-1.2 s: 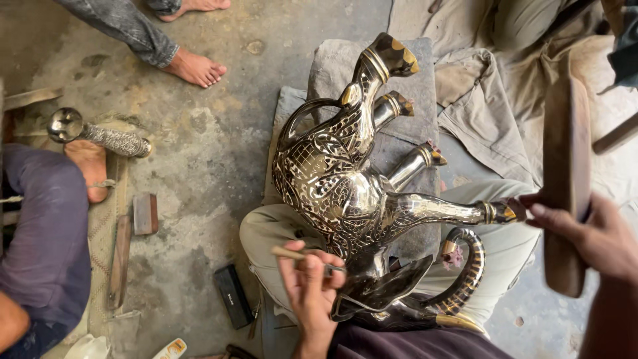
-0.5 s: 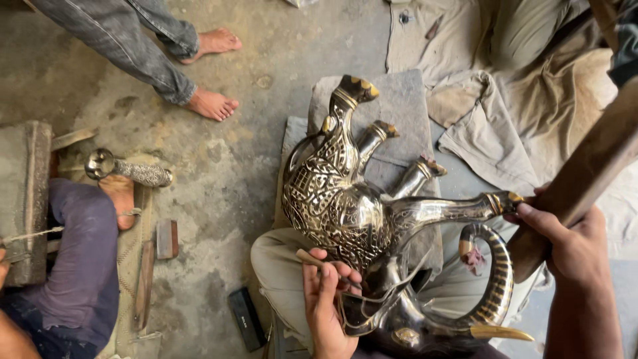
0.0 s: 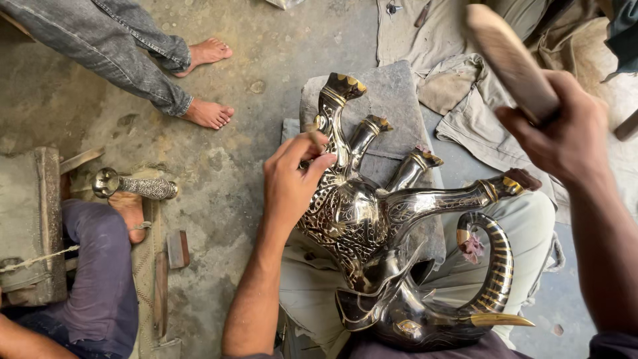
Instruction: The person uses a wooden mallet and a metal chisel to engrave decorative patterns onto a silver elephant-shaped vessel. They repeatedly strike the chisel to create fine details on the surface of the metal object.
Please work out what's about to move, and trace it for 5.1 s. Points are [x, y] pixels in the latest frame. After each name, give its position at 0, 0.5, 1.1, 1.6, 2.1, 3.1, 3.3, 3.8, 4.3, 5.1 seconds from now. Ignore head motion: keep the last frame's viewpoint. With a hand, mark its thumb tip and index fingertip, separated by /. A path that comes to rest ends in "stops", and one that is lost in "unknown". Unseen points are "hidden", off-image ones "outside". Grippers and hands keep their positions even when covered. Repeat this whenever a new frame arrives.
wooden mallet: [518, 70] [436, 113] [468, 102] [497, 84] [457, 108] [438, 125] [427, 129] [434, 125] [441, 116] [369, 60]
thin metal chisel: [305, 163] [373, 148] [375, 148] [376, 147] [375, 147] [377, 151] [375, 154] [376, 153] [351, 137] [330, 124]
left hand: [332, 159]/[324, 139] [362, 166]/[370, 138] [363, 167]/[368, 147] [365, 166]/[371, 145] [363, 165]/[370, 145] [364, 168]/[372, 148] [360, 165]/[372, 150] [354, 164]/[370, 152] [352, 145]/[356, 129] [344, 134]/[336, 120]
right hand: [503, 118]/[532, 88] [438, 123]/[442, 104] [433, 110]/[442, 109] [438, 113]/[448, 107] [437, 120]/[446, 108] [441, 115]/[455, 101] [442, 116]/[453, 107] [446, 120]/[456, 101] [463, 125]/[467, 101] [433, 87]/[423, 53]

